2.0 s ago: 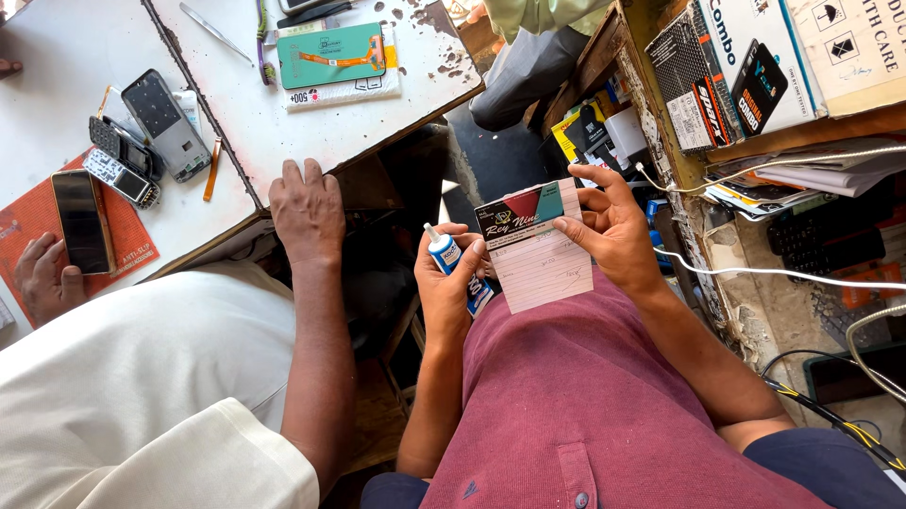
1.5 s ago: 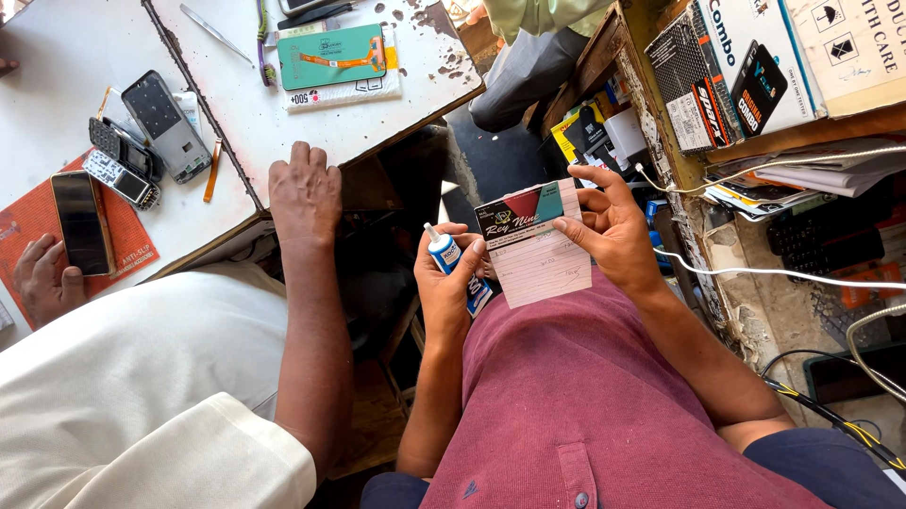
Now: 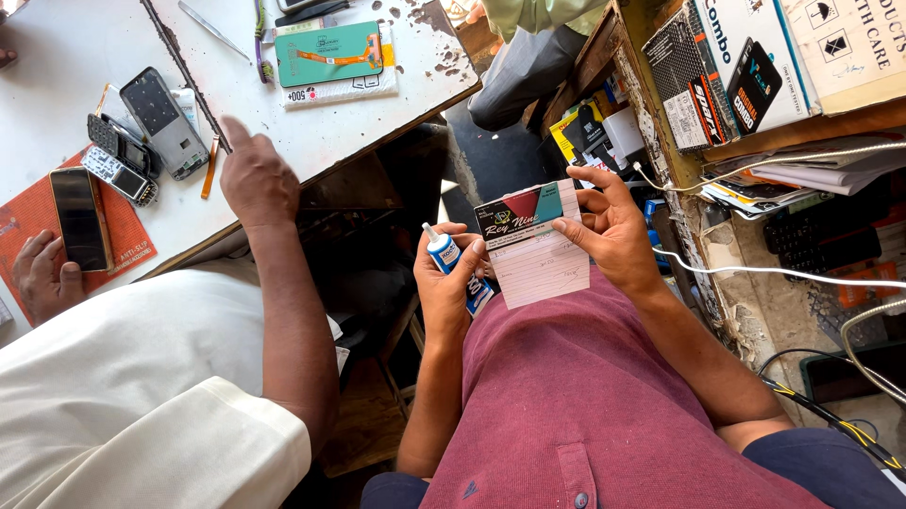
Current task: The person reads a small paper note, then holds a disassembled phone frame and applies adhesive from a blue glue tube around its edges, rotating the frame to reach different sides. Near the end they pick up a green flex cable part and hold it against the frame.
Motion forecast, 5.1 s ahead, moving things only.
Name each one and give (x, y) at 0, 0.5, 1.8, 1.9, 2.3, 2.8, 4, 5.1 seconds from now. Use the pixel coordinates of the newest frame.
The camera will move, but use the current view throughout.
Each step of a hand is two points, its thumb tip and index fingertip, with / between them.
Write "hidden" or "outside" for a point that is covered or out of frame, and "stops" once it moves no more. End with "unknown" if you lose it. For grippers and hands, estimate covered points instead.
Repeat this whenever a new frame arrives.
small paper note with printed header: (534, 245) (554, 279) (553, 279) (550, 275) (536, 263) (521, 256) (537, 213) (480, 267)
blue T-7000 glue tube: (459, 269) (468, 282) (471, 289) (468, 286) (456, 275) (435, 269) (449, 270) (423, 271)
small white glue tube cap: (429, 230) (441, 244) (441, 250) (436, 248) (425, 235) (406, 233) (437, 238) (424, 252)
left hand: (478, 243)/(464, 229) (488, 257)/(475, 244) (491, 261)/(478, 250) (487, 257)/(473, 246) (475, 246)/(460, 235) (457, 242)/(442, 232) (480, 252)/(468, 236) (455, 265)/(441, 245)
right hand: (558, 223)/(571, 170) (566, 237)/(579, 184) (589, 230)/(591, 187) (592, 226)/(593, 181) (546, 264)/(573, 179) (527, 252)/(540, 180) (546, 227)/(551, 196) (496, 271)/(489, 261)

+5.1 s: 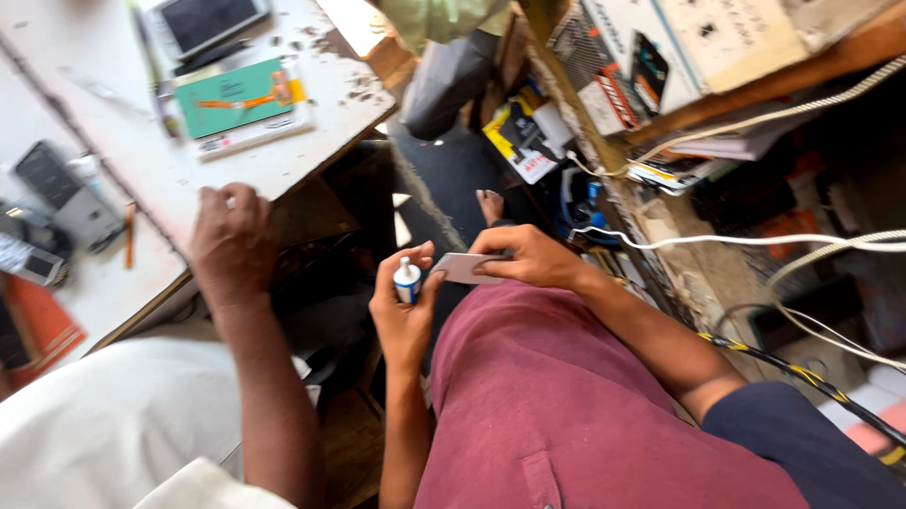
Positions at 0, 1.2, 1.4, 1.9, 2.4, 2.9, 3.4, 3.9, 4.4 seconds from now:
blue T-7000 glue tube: (408, 284) (417, 393) (422, 388) (425, 354) (417, 296) (379, 190) (355, 177) (373, 202) (381, 225)
small white glue tube cap: (405, 264) (413, 390) (417, 385) (422, 343) (414, 284) (346, 216) (351, 243) (367, 257) (370, 277)
left hand: (440, 272)/(421, 253) (433, 356)/(417, 359) (438, 353)/(422, 353) (437, 324)/(427, 323) (425, 273)/(407, 264) (357, 209)/(338, 190) (344, 228)/(333, 230) (356, 249)/(351, 253) (357, 271)/(354, 276)
right hand: (483, 271)/(474, 261) (531, 136)/(557, 131) (536, 117)/(557, 141) (484, 231)/(493, 250) (467, 250)/(457, 230) (384, 201)/(377, 203) (342, 114)/(341, 162) (373, 140)/(365, 183) (385, 173)/(368, 217)

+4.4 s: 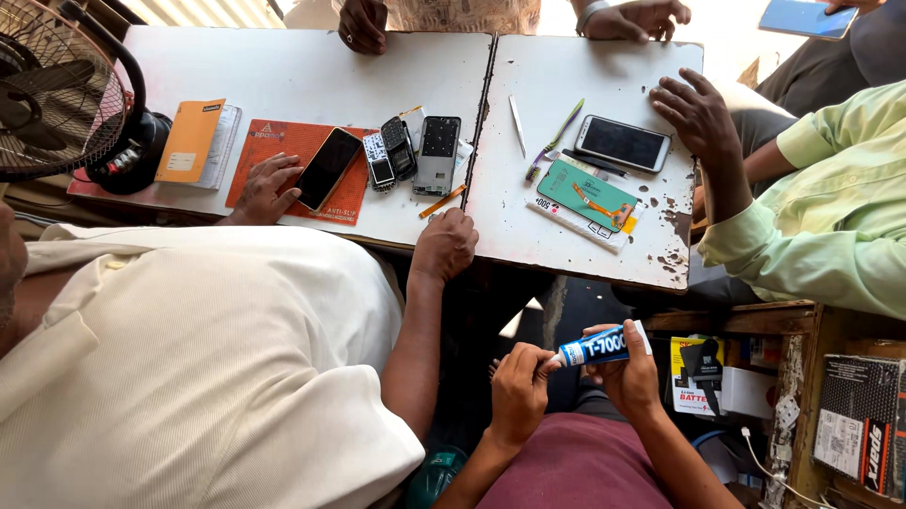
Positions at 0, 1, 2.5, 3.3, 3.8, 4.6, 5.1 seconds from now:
blue T-7000 glue tube: (600, 346) (650, 318) (687, 312) (694, 307) (704, 312) (679, 301) (610, 251)
small white glue tube cap: (548, 365) (595, 332) (545, 219) (533, 203) (525, 194) stops
grey and black phone frame: (436, 154) (436, 154) (436, 154) (436, 154) (439, 142) (465, 182) (519, 220)
left hand: (558, 358)/(549, 358) (602, 332)/(598, 336) (548, 212)/(541, 206) (515, 176)/(502, 170) (457, 150)/(398, 130) (490, 195)/(446, 189) (525, 255)/(503, 246)
right hand: (635, 318)/(589, 329) (690, 287)/(639, 295) (733, 280)/(678, 285) (737, 276)/(684, 282) (750, 287)/(699, 288) (719, 273)/(672, 279) (638, 219)/(606, 239)

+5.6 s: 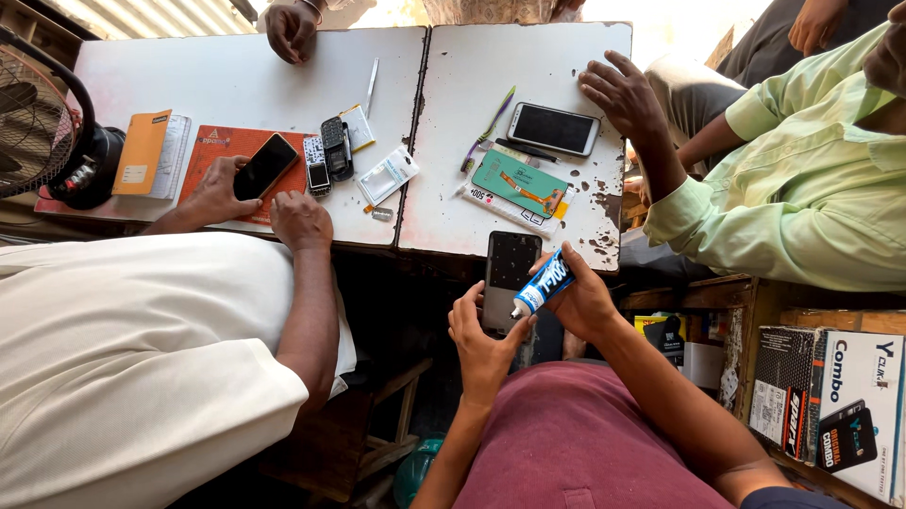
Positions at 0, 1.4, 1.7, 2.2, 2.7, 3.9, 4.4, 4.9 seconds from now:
blue T-7000 glue tube: (544, 284) (603, 311) (605, 312) (618, 283) (580, 312) (579, 314) (579, 312) (634, 283)
grey and black phone frame: (510, 283) (526, 363) (537, 369) (539, 383) (533, 386) (542, 385) (544, 386) (536, 389)
left hand: (530, 321)/(481, 288) (484, 314)/(514, 280) (492, 318)/(521, 284) (505, 337)/(539, 297) (513, 337)/(544, 307) (533, 344)/(554, 306) (532, 340)/(556, 306) (506, 331)/(546, 304)
right hand: (569, 240)/(537, 257) (632, 309)/(600, 291) (635, 309)/(603, 292) (629, 305)/(618, 266) (552, 333)/(561, 310) (551, 334)/(559, 312) (553, 339)/(559, 312) (634, 303)/(631, 278)

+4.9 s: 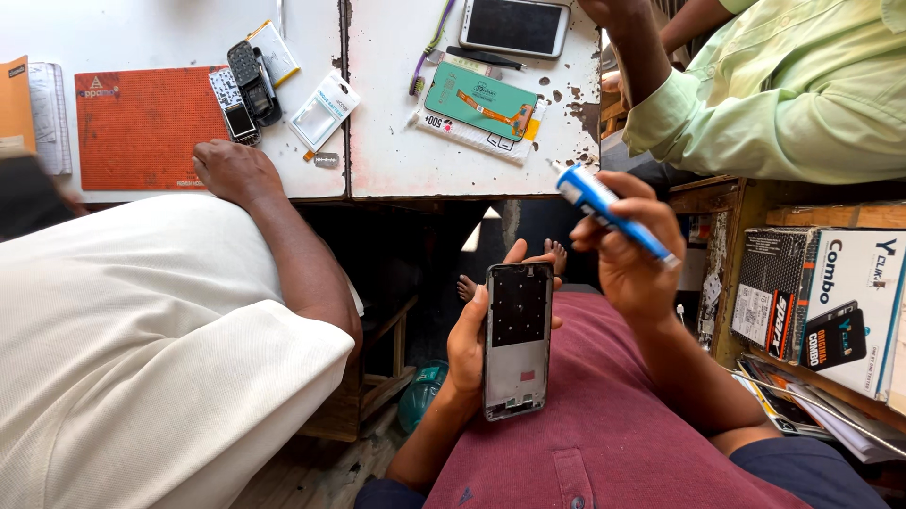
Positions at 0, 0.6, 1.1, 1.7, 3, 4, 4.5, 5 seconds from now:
blue T-7000 glue tube: (614, 215) (558, 258) (560, 254) (653, 215) (581, 278) (573, 278) (577, 277) (569, 280)
left hand: (479, 284)/(520, 245) (493, 299)/(519, 252) (504, 305)/(525, 252) (460, 277)/(507, 237) (463, 268)/(508, 232) (470, 271)/(513, 236) stops
right hand: (615, 238)/(611, 208) (530, 280)/(535, 259) (532, 275)/(538, 251) (704, 209)/(655, 181) (584, 295)/(573, 256) (575, 296)/(564, 258) (581, 296)/(570, 256) (575, 298)/(561, 257)

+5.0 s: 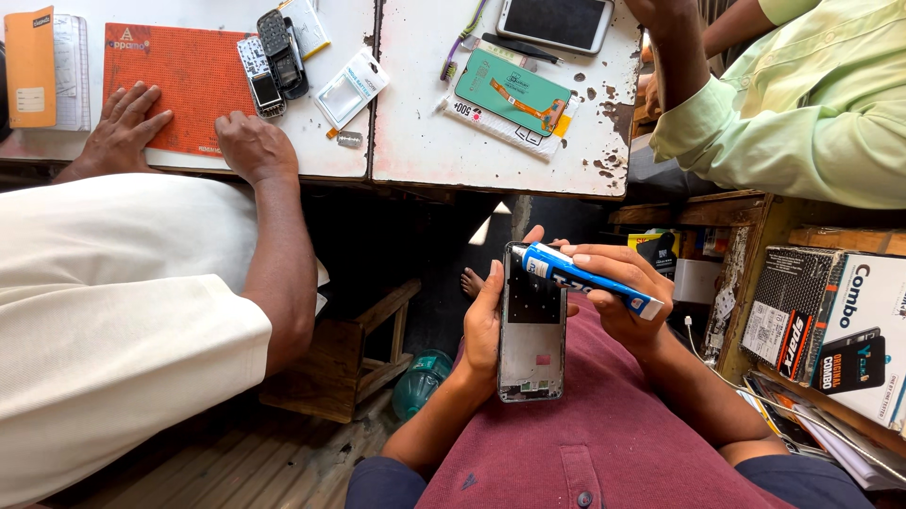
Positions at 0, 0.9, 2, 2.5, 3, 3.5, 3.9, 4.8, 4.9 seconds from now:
blue T-7000 glue tube: (589, 280) (561, 354) (562, 351) (565, 346) (569, 341) (570, 339) (574, 334) (578, 328) (578, 326)
grey and black phone frame: (534, 322) (537, 305) (541, 305) (539, 306) stops
left hand: (490, 259)/(536, 231) (520, 240)/(574, 241) stops
right hand: (593, 298)/(582, 257) (562, 380)/(544, 338) (559, 370)/(542, 332) (564, 363)/(547, 326) (567, 357)/(551, 321) (568, 355)/(554, 319) (570, 349)/(557, 314) (570, 342)/(562, 305) (570, 339)/(564, 304)

